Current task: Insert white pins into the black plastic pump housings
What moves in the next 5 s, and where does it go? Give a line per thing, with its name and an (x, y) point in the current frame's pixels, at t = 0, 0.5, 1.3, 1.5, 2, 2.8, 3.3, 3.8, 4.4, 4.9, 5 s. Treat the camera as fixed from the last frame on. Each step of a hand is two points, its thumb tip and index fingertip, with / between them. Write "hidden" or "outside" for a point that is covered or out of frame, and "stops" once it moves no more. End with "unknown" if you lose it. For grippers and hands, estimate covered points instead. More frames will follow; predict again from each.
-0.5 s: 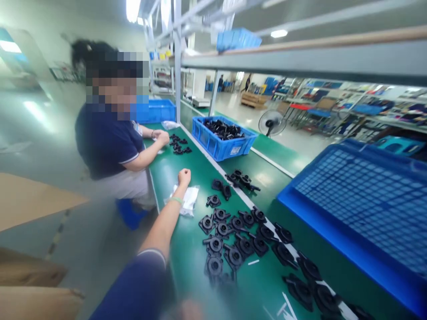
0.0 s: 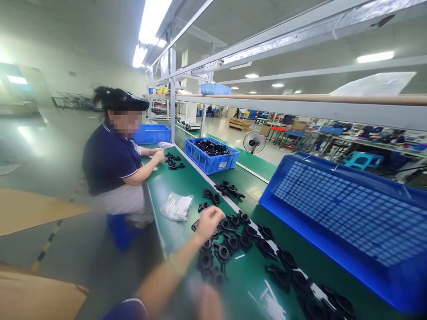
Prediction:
black plastic pump housing: (198, 225) (198, 225) (198, 225) (198, 225) (198, 225) (199, 224) (266, 278) (269, 314) outside stops
white pin: hidden hidden (219, 293) (226, 268) (201, 284) (241, 316) outside outside outside stops
left hand: (221, 211)/(224, 216) (264, 278)/(267, 286) (232, 230)/(234, 234) (237, 234)/(237, 238) (237, 235)/(237, 239) (203, 224)/(203, 224) (269, 260)/(265, 271) (277, 295)/(277, 311) (285, 309)/outside (284, 312)/outside (285, 312)/(273, 319)

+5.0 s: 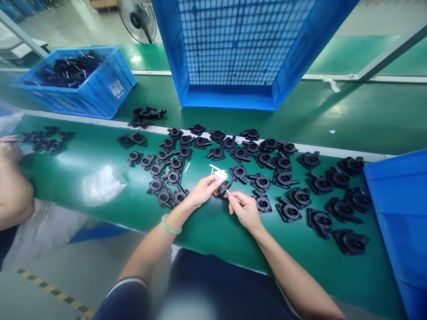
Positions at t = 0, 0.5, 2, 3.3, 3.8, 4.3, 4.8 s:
black plastic pump housing: (223, 188) (224, 189) (230, 192) (224, 202) (225, 202) (226, 200) (247, 199)
white pin: hidden hidden hidden hidden hidden (218, 183) (236, 200)
left hand: (224, 179)/(221, 187) (225, 181)/(220, 188) (232, 197)/(226, 197) (229, 195)/(226, 196) (228, 187)/(228, 195) (217, 177)/(219, 184) (235, 203)/(232, 208)
right hand: (229, 196)/(224, 200) (229, 195)/(222, 200) (238, 190)/(232, 187) (230, 193)/(223, 192) (227, 197)/(225, 190) (231, 193)/(228, 191) (251, 185)/(239, 188)

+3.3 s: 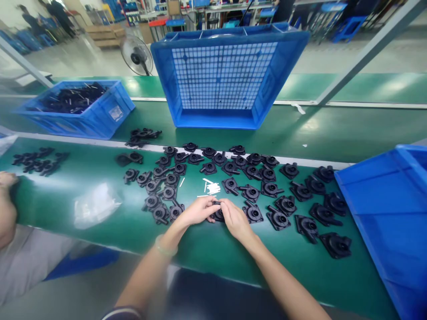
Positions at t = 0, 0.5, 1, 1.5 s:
black plastic pump housing: (218, 212) (218, 212) (220, 211) (238, 207)
white pin: hidden hidden (211, 195) (229, 210)
left hand: (222, 206)/(220, 207) (220, 198)/(222, 206) (210, 189)/(212, 196) (228, 212)/(225, 218)
right hand: (222, 204)/(217, 203) (220, 208)/(218, 201) (224, 204)/(221, 202) (241, 194)/(230, 198)

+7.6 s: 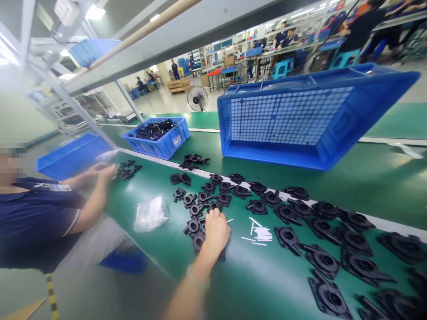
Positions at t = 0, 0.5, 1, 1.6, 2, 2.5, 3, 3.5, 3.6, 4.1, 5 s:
white pin: (230, 220) (230, 211) (252, 221) (249, 221) (246, 221) (245, 224) (247, 225) (247, 223) (247, 222) (248, 222) (244, 225)
left hand: (223, 224)/(224, 223) (226, 214)/(229, 215) (247, 226)/(252, 225) (245, 225)/(249, 224) (242, 221)/(243, 222) (243, 223)/(243, 222) (242, 222)/(241, 223) (237, 217)/(239, 215) (238, 218)/(238, 218) (236, 216)/(237, 220) (241, 221)/(240, 222)

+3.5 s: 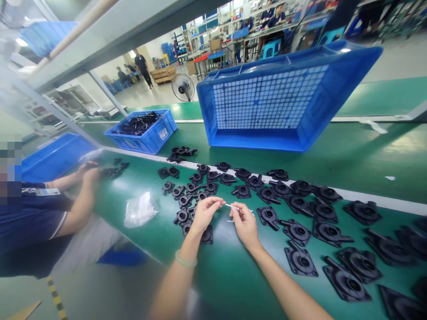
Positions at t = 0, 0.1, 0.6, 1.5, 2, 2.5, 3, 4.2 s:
left hand: (221, 203)/(223, 201) (222, 203)/(222, 203) (220, 202)/(221, 205) (224, 205)/(224, 207) (227, 212)/(228, 209) (227, 213)/(228, 211) (226, 211)/(229, 211) (221, 206)/(221, 208)

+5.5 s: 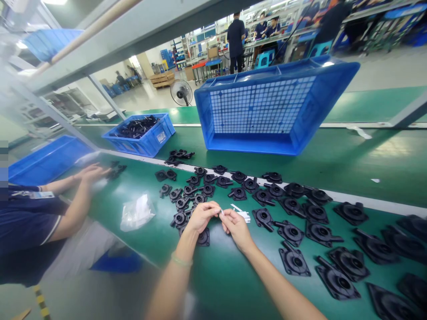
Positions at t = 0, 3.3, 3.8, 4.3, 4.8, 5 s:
white pin: (222, 212) hidden hidden (247, 235) (245, 239) (245, 238)
left hand: (220, 211)/(220, 212) (231, 217)/(231, 217) (236, 222)/(240, 223) (236, 218)/(239, 225) (237, 219)/(239, 229) (239, 220)/(237, 231)
right hand: (220, 214)/(220, 217) (246, 235)/(237, 230) (247, 237)/(237, 232) (247, 237)/(241, 232) (245, 238)/(246, 244) (245, 237)/(246, 244)

